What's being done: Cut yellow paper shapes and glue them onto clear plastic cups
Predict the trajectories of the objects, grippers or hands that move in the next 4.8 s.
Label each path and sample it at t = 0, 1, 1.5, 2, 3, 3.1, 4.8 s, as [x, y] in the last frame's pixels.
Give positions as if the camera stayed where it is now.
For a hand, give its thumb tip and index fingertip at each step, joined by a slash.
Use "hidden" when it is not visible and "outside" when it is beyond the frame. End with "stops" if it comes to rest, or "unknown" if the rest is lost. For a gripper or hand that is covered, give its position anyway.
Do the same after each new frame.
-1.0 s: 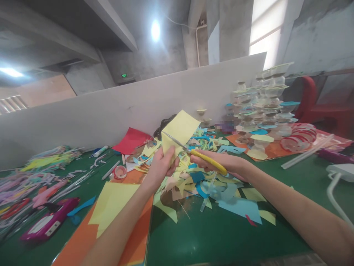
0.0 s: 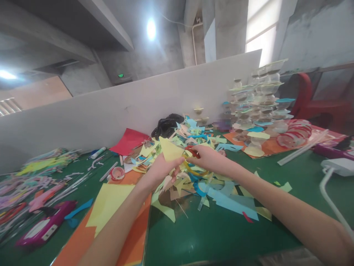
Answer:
yellow paper sheet: [170, 150] [167, 150] [102, 210] [129, 166] stops
folded yellow paper piece: hidden hidden [200, 149] [200, 149] [187, 150] [187, 151] [184, 154]
left hand: [185, 159]/[178, 167] [160, 148]/[157, 136] [119, 218]/[122, 207] [162, 165]/[169, 154] [179, 143]/[180, 145] [179, 143]/[179, 145] [177, 147]/[180, 148]
right hand: [186, 159]/[195, 160] [182, 156]/[183, 153] [182, 162]/[184, 166] [204, 153]/[204, 156] [193, 148]/[186, 150] [191, 149]/[186, 152] [194, 146]/[194, 147]

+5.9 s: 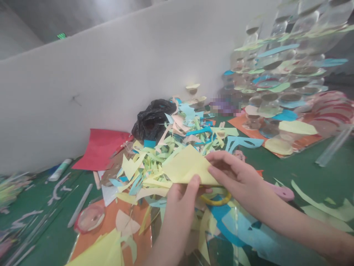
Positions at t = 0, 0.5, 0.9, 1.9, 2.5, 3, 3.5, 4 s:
scissors with red and yellow handles: [213, 196] [213, 196] [213, 196] [213, 196] [213, 196] [213, 196] [213, 196] [195, 180]
folded yellow paper piece: [189, 167] [191, 167] [194, 164] [199, 163] [190, 155] [196, 156] [179, 150] [163, 164]
left hand: [197, 172]/[201, 172] [197, 173]/[203, 177] [195, 171]/[202, 180] [198, 173]/[204, 203] [189, 168]/[196, 201] [196, 172]/[204, 205] [169, 158]/[173, 156] [144, 166]/[141, 163]
right hand: [209, 167]/[205, 163] [210, 164]/[208, 164] [211, 159]/[211, 161] [213, 154]/[211, 161] [212, 175]/[204, 169] [211, 158]/[219, 180] [205, 175]/[209, 191] [210, 177]/[207, 180]

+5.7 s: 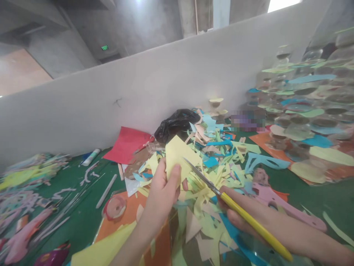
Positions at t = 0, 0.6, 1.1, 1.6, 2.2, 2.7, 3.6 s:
scissors with red and yellow handles: [229, 202] [233, 201] [233, 203] [233, 203] [235, 209] [234, 211] [232, 216]
folded yellow paper piece: [180, 157] [184, 157] [188, 161] [197, 169] [195, 177] [193, 188] [192, 200]
left hand: [180, 162]/[180, 160] [186, 163]/[183, 158] [192, 167]/[188, 161] [203, 174]/[197, 169] [198, 178]/[190, 193] [198, 185]/[188, 196] [199, 199]/[189, 213]
right hand: [224, 211]/[222, 210] [223, 211]/[228, 220] [223, 216]/[222, 218] [219, 211]/[229, 221] [216, 212]/[239, 231] unknown

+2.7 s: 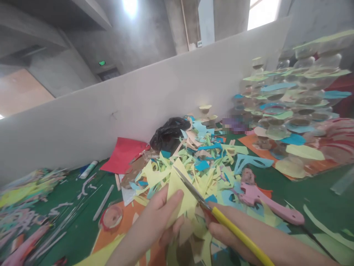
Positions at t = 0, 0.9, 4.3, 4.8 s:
folded yellow paper piece: [181, 192] [181, 204] outside [143, 260]
left hand: [185, 189]/[178, 201] [187, 202]/[180, 217] outside/[120, 258] outside/[127, 250]

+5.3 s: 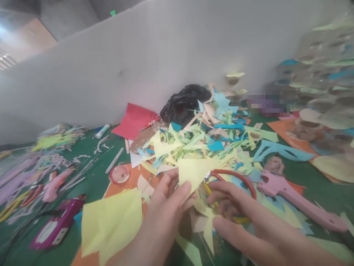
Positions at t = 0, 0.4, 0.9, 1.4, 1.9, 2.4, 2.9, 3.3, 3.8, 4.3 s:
folded yellow paper piece: [195, 173] [210, 180] [210, 182] [208, 180] [210, 181] [211, 188] [217, 191] [217, 192] [211, 189] [215, 191]
left hand: [192, 180]/[188, 170] [205, 177]/[207, 176] [205, 180]/[209, 181] [203, 182]/[204, 186] [212, 190]/[210, 189] [217, 198]/[213, 203] [226, 201]/[217, 213] [223, 196]/[212, 214] [212, 193]/[210, 206] [218, 195]/[209, 213]

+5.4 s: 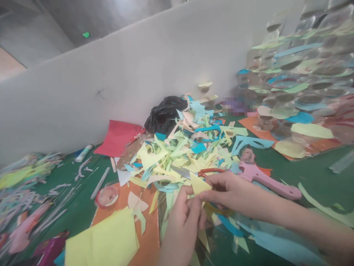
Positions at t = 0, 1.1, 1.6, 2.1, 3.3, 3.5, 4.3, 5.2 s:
scissors with red and yellow handles: [206, 177] [204, 178] [208, 173] hidden [211, 204] [212, 202] [210, 203] [214, 194]
folded yellow paper piece: [199, 185] [170, 170] [145, 170] [147, 168] [164, 174] [166, 173] [166, 176] [145, 161]
left hand: [201, 191]/[199, 206] [175, 176]/[175, 185] [152, 175]/[153, 184] [156, 176]/[156, 185] [172, 181]/[171, 197] [174, 183]/[173, 197] [175, 182]/[176, 198] [155, 172]/[144, 178]
right hand: [198, 192]/[218, 200] [218, 183]/[212, 181] [203, 186]/[208, 174] unknown

